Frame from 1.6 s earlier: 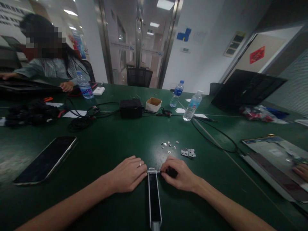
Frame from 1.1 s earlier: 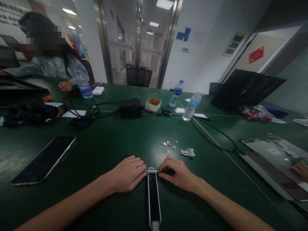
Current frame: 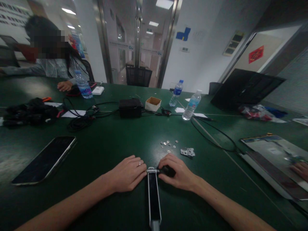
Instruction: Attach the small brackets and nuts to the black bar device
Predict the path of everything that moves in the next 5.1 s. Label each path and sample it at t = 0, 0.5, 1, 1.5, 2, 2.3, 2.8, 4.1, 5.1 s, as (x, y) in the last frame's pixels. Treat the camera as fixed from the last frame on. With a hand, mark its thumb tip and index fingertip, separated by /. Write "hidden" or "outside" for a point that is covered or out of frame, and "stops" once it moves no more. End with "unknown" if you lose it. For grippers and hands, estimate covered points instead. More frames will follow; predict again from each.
right hand: (160, 176)/(159, 170) (169, 151)/(168, 142) (168, 151)/(166, 145) (168, 152)/(166, 147) (168, 155)/(166, 154) (169, 156)/(167, 156) (169, 161)/(168, 161) (162, 173)/(160, 172) (161, 173)/(158, 170)

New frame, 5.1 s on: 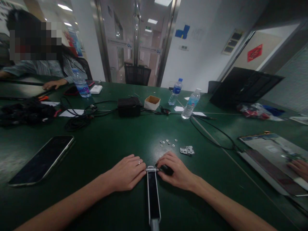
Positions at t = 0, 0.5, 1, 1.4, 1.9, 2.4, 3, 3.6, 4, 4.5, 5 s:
left hand: (146, 172)/(143, 174) (145, 172)/(143, 174) (145, 173)/(143, 174) (144, 173)/(143, 174) (145, 172)/(143, 174) (144, 174)/(142, 171) (146, 184)/(147, 184) (145, 193)/(149, 197) (138, 170)/(141, 172) (138, 170)/(143, 171) (139, 170)/(140, 169)
right hand: (160, 172)/(157, 169) (160, 173)/(158, 169) (159, 172)/(156, 169) (157, 173)/(155, 169) (159, 168)/(154, 163) (171, 154)/(168, 154) (158, 183)/(151, 183) (152, 190)/(148, 191) (163, 165)/(161, 164) (162, 171)/(160, 172) (161, 168)/(160, 170)

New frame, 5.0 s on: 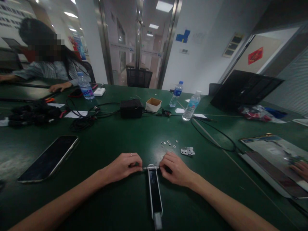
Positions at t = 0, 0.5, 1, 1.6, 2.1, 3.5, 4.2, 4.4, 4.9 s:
black bar device with silver frame: (154, 192) (154, 190) (155, 188) (155, 185) (150, 185) (154, 179) stops
left hand: (140, 169)/(142, 168) (141, 168)/(145, 168) (141, 166)/(144, 167) (142, 165)/(141, 165) (142, 166)/(145, 165) (141, 161)/(145, 159) (151, 178)/(155, 179) (151, 178)/(155, 178) (152, 183)/(157, 183)
right hand: (162, 168)/(161, 170) (162, 167)/(160, 169) (161, 165)/(159, 166) (160, 164)/(158, 165) (158, 165)/(157, 166) (166, 159)/(165, 159) (160, 177)/(156, 179) (161, 177)/(156, 180) (156, 181)/(157, 181)

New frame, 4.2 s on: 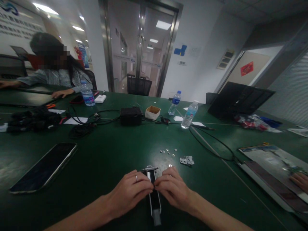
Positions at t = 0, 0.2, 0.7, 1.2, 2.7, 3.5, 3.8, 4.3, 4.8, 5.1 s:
small silver nut: (164, 151) (164, 151) (164, 151) (164, 151) hidden (162, 161) (161, 169) (155, 188) (147, 178) (142, 171)
left hand: (150, 189)/(154, 190) (151, 189)/(154, 190) (151, 195)/(156, 194) (143, 174)/(144, 172) (145, 173)/(144, 169) (144, 173)/(145, 171) (140, 169)/(143, 165) (151, 193)/(155, 194) (145, 182)/(150, 176) (139, 172)/(142, 170)
right hand: (159, 188)/(156, 190) (160, 188)/(156, 191) (155, 192)/(157, 193) (162, 171)/(160, 171) (166, 159)/(164, 156) (164, 166)/(163, 165) (163, 168)/(161, 170) (158, 189)/(156, 189) (160, 176)/(158, 176) (162, 172)/(159, 171)

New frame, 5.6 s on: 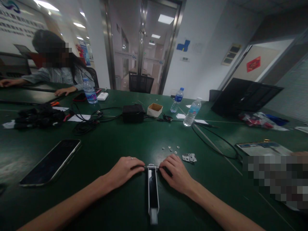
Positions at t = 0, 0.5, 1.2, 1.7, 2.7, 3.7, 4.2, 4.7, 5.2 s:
small silver nut: (176, 152) (176, 152) (176, 152) (176, 152) (176, 152) (175, 153) (175, 153) (172, 154) (160, 170)
left hand: (143, 168)/(147, 167) (146, 168)/(146, 170) (146, 170)/(145, 171) (145, 170)/(146, 171) (145, 167)/(144, 172) (146, 172)/(146, 172) (146, 171)/(146, 169) (145, 171)/(145, 169) (147, 174)/(148, 167)
right hand: (161, 168)/(159, 168) (161, 170)/(159, 171) (161, 172)/(159, 173) (161, 172)/(159, 173) (161, 172)/(159, 172) (178, 153)/(176, 151) (176, 154)/(174, 154) (174, 155)/(172, 156) (163, 171)/(159, 170)

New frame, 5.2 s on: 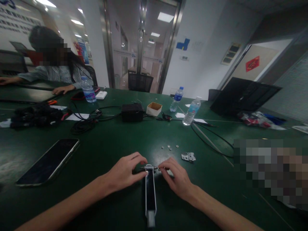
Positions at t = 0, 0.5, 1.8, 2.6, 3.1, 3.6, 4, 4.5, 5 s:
small silver nut: (159, 169) (155, 180) (142, 167) (143, 168) (144, 168) (144, 168) (144, 168) (144, 168) hidden
left hand: (146, 173)/(147, 166) (151, 184)/(154, 181) (141, 170)/(143, 169) stops
right hand: (162, 170)/(158, 169) (158, 179)/(157, 180) (159, 168)/(157, 169) (158, 169)/(157, 170) (158, 169)/(156, 170) (159, 169)/(156, 171) (158, 169)/(156, 170) (159, 168)/(157, 170) (171, 153)/(169, 151)

